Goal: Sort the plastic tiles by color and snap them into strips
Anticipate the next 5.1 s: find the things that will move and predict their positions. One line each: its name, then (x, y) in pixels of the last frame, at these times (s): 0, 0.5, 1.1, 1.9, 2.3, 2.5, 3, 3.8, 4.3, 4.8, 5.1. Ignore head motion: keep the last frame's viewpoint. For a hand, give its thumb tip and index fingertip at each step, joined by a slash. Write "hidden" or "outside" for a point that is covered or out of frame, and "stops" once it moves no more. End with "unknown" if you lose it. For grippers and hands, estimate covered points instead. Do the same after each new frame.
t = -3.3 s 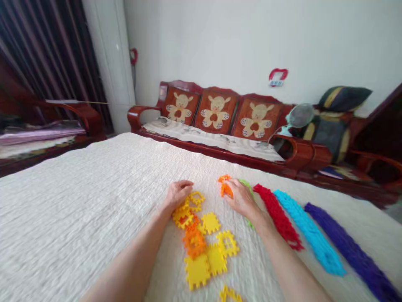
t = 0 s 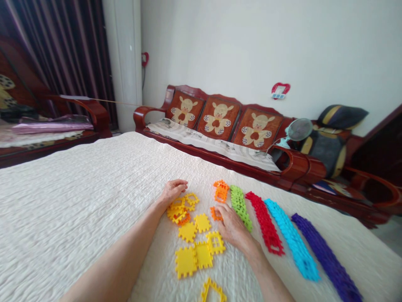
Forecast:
orange cut-out tile: (216, 214) (220, 197) stops
orange frame tile: (183, 219) (183, 219) (183, 219) (183, 219) (185, 217) (189, 211) (212, 212) (211, 216) (214, 213) (213, 215) (213, 218)
right hand: (222, 219)/(213, 212) (224, 203)/(221, 195) (223, 205)/(220, 196) (180, 223)/(185, 209) (182, 221)/(185, 209) (189, 217)/(190, 205) (218, 205)/(221, 216) (214, 225)/(208, 215) (211, 215)/(214, 209) (213, 220)/(212, 213) (215, 227)/(210, 209)

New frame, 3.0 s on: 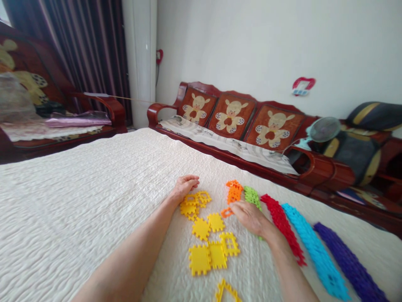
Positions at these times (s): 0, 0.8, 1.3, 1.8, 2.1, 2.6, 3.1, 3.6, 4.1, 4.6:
orange frame tile: (227, 212) (225, 217) (228, 213) (227, 215) (227, 219) (234, 202) stops
right hand: (233, 206)/(236, 218) (227, 226)/(222, 215) (225, 215)/(227, 209) (227, 221)/(225, 213) (229, 228)/(223, 209) (236, 207)/(232, 196) (237, 208)/(233, 196) (235, 210)/(232, 199) (234, 209)/(233, 197) (236, 215)/(231, 205)

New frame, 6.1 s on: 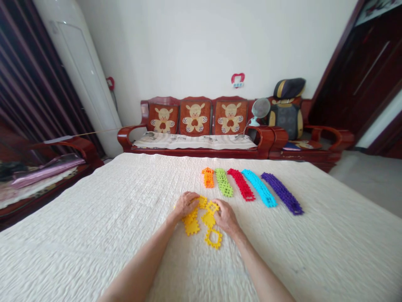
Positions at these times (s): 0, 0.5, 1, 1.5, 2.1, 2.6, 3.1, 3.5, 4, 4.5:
yellow four-pane window tile: (214, 206) (217, 207) (214, 206) (221, 200) (215, 205) (216, 203) (207, 209) (211, 204) (208, 196) (207, 195)
solid yellow tile: (209, 219) (212, 221) (212, 221) (216, 216) (214, 226) stops
yellow cut-out tile: (189, 216) (188, 218) (188, 207) (185, 201) (182, 196) (194, 202) (194, 204) (192, 208) stops
left hand: (198, 200)/(201, 198) (184, 200)/(187, 198) (186, 214)/(188, 201) (184, 205)/(186, 201) (182, 198)/(182, 191) (187, 200)/(188, 192) (196, 206)/(196, 197) (192, 201)/(195, 201) (185, 194)/(189, 200) (181, 190)/(183, 193)
right hand: (218, 211)/(211, 201) (221, 212)/(217, 201) (217, 211)/(211, 199) (219, 203)/(220, 194) (216, 205)/(216, 198) (218, 209)/(214, 196) (208, 212)/(205, 203) (211, 208)/(209, 197) (211, 200)/(208, 193) (212, 199)/(207, 196)

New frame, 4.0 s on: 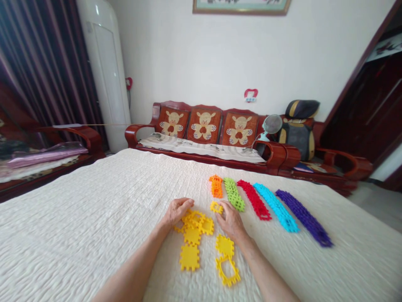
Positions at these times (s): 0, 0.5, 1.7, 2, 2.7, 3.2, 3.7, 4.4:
yellow cut-out tile: (196, 218) (196, 218) (197, 220) (206, 209) (216, 205) (217, 205) (217, 206) hidden
yellow frame tile: hidden hidden hidden (208, 224) (208, 224) (208, 224) (208, 224) (218, 206)
left hand: (192, 200)/(194, 208) (187, 196)/(189, 199) stops
right hand: (220, 213)/(217, 203) (220, 211)/(215, 207) (197, 226)/(196, 214) (208, 214)/(205, 205) (219, 210)/(213, 201) (220, 210)/(214, 200) (216, 213)/(212, 204) (218, 211)/(216, 198)

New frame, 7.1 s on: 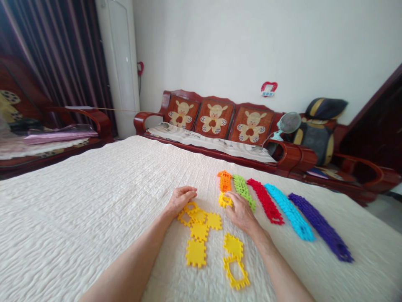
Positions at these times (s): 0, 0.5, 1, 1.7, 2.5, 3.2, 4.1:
left hand: (196, 193)/(198, 192) (196, 193)/(198, 192) (196, 193)/(198, 192) (196, 193)/(198, 192) (197, 203)/(198, 199) (195, 216)/(199, 211) (191, 212)/(195, 209)
right hand: (231, 205)/(224, 194) (227, 208)/(221, 193) (228, 210)/(222, 196) (227, 208)/(221, 193) (242, 237)/(238, 234) (240, 238)/(236, 240) (238, 244)/(236, 242)

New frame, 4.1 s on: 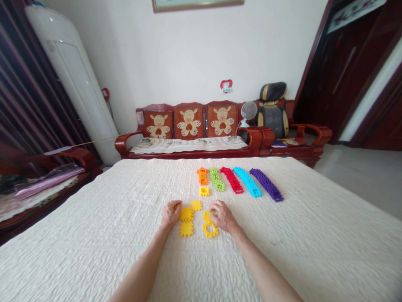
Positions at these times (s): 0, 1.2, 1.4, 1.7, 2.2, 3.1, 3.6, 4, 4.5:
solid yellow tile: (207, 216) (216, 202) (216, 209) (217, 211) (206, 196) (205, 196) (202, 191) stops
right hand: (213, 215)/(211, 214) (220, 204)/(220, 204) (220, 215)/(215, 205) (224, 217)/(213, 206) (209, 201)/(205, 191) (207, 201)/(204, 192) (203, 205)/(198, 197) (200, 211)/(194, 204) (206, 198)/(199, 195)

